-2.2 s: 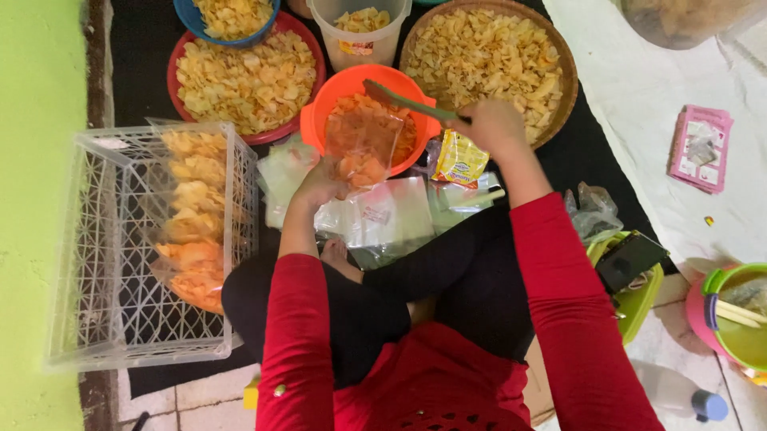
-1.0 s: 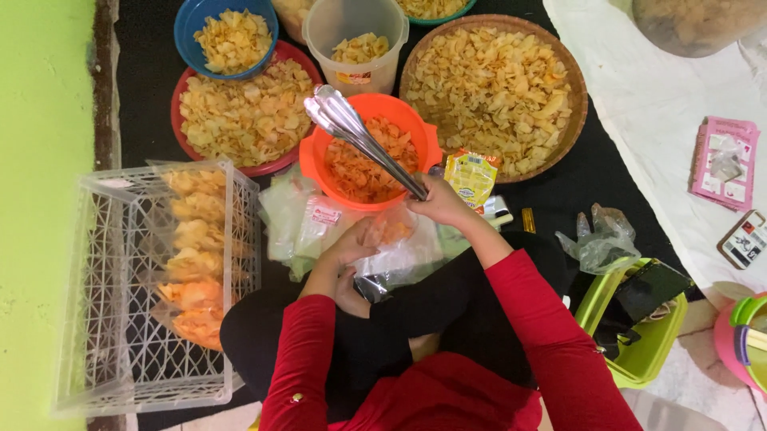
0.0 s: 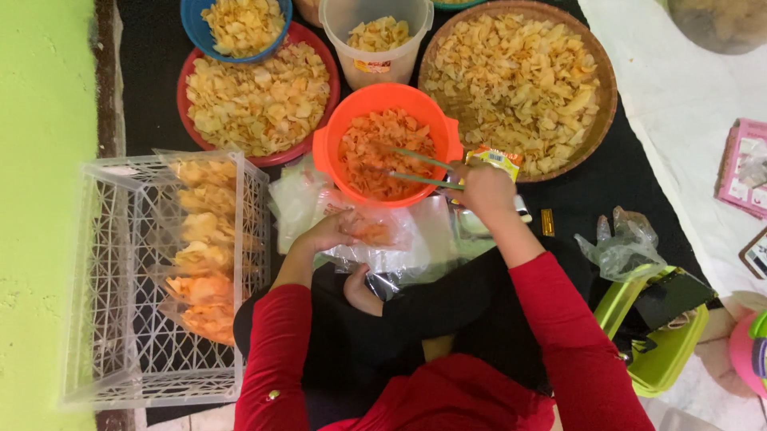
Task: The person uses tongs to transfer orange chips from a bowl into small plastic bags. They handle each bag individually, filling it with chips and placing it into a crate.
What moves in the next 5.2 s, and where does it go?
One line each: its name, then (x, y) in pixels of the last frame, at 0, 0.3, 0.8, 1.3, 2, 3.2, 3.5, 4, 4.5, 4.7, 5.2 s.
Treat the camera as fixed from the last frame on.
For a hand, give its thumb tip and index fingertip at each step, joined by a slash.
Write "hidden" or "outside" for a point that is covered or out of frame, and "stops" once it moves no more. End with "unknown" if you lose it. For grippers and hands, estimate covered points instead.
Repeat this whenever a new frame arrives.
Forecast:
metal tongs: (431, 171) (417, 171) (470, 180) (456, 183) (462, 197) (435, 169) (438, 144) (435, 134) (435, 147) (447, 140) (442, 149)
small clear bag with orange chips: (373, 227) (373, 228) (371, 215) (372, 219) (376, 215) (379, 207) (368, 214) (376, 214) (372, 215) (371, 219) (374, 210)
left hand: (362, 244)/(360, 208) (361, 246)/(360, 213) (360, 236)/(359, 210) (361, 240)/(357, 222) (364, 236)/(362, 213) (367, 222)/(368, 203) (369, 238)/(369, 201) (365, 229)/(365, 210) (366, 246)/(361, 212) (363, 244)/(367, 205) (356, 230)/(358, 209)
right hand: (448, 196)/(454, 173) (441, 193)/(445, 179) (505, 197)/(501, 173) (506, 192)/(502, 175) (522, 205)/(517, 187) (434, 203)/(441, 156) (452, 167)/(462, 148) (468, 150)/(467, 155) (452, 166)/(463, 164) (459, 159)/(466, 150) (468, 167)/(471, 167)

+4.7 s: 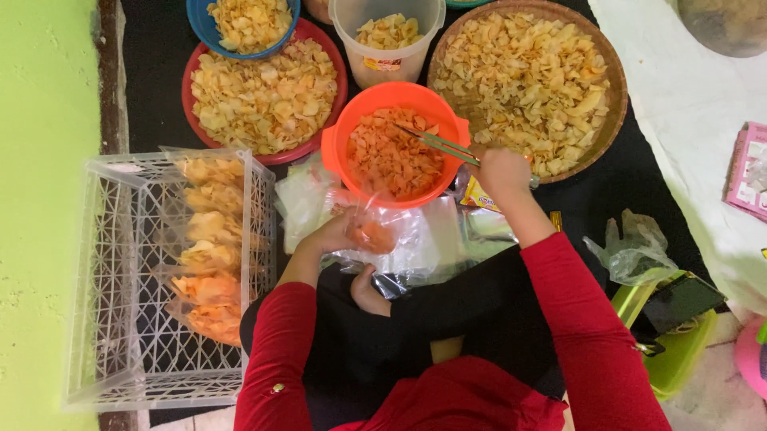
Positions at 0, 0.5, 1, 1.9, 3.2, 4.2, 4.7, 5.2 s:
metal tongs: (453, 148) (447, 156) (466, 184) (467, 165) (465, 190) (464, 200) (475, 202) (484, 203)
small clear bag with orange chips: (375, 226) (378, 216) (372, 219) (370, 218) (361, 212) (365, 210) stops
left hand: (367, 251)/(371, 213) (360, 237)/(362, 215) (356, 235)/(360, 214) (354, 232)/(358, 214) (358, 242)/(358, 210) (359, 233)/(359, 212) (361, 231)/(361, 208) (369, 233)/(367, 210)
right hand: (465, 168)/(472, 158) (473, 175)/(476, 175) (489, 199)/(485, 180) (483, 185)/(482, 170) (498, 206)/(496, 190) (504, 214)/(496, 197) (512, 213)/(504, 198) (522, 219)/(513, 200)

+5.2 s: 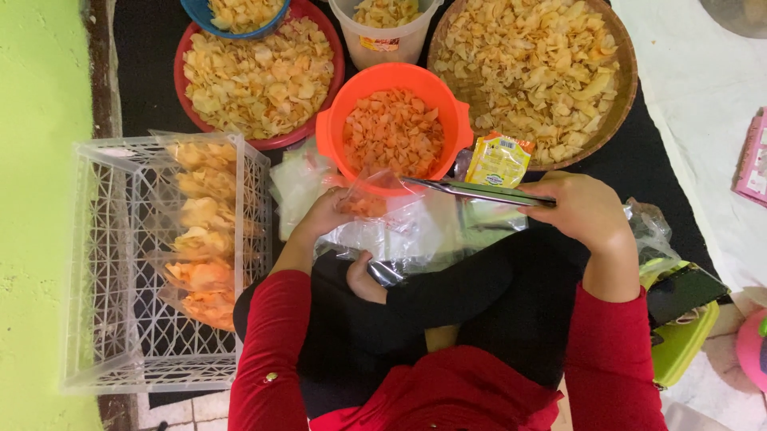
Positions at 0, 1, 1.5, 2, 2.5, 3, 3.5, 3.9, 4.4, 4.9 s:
metal tongs: (485, 193) (464, 201) (378, 119) (392, 118) (397, 102) (361, 140) (364, 153) (335, 152) (423, 119) (434, 138)
small clear bag with orange chips: (368, 199) (376, 206) (376, 199) (386, 196) (385, 198) (393, 206) (387, 200) (390, 208) (361, 189) (357, 209)
left hand: (368, 222)/(366, 199) (370, 181)/(390, 188) (364, 212)/(351, 166) (354, 207)/(361, 203) (374, 228)/(376, 209) (397, 239)/(383, 189) (390, 237)/(379, 185) (384, 251)/(378, 185) (353, 216)/(346, 169) (357, 240)/(363, 200)
right hand: (525, 209)/(516, 189) (479, 225)/(470, 190) (398, 178)/(413, 161) (412, 180)/(417, 165) (404, 177)/(406, 163) (398, 188)/(400, 171) (397, 198)/(412, 173) (380, 202)/(393, 181) (436, 164)/(462, 135) (461, 156)/(459, 140)

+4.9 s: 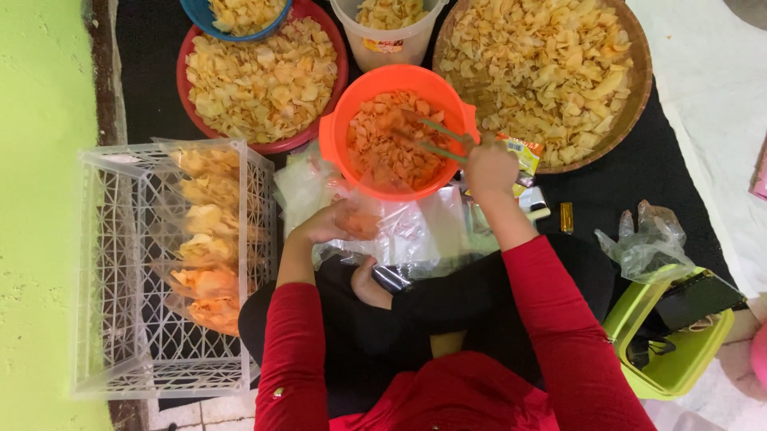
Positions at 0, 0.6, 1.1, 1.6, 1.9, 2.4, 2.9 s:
metal tongs: (441, 140) (432, 137) (460, 151) (460, 181) (492, 146) (448, 144) (439, 159)
small clear bag with orange chips: (362, 213) (363, 205) (362, 202) (363, 199) (368, 197) (366, 205) (371, 204)
left hand: (362, 245)/(368, 204) (362, 241)/(366, 196) (362, 239)/(366, 196) (360, 232)/(361, 192) (362, 230)/(361, 177) (367, 234)/(367, 182) (365, 239)/(368, 187)
right hand: (469, 158)/(467, 141) (460, 151)/(454, 131) (483, 178)/(479, 154) (476, 199)/(465, 175) (499, 174)/(502, 138) (465, 170)/(467, 143) (438, 187)/(455, 149)

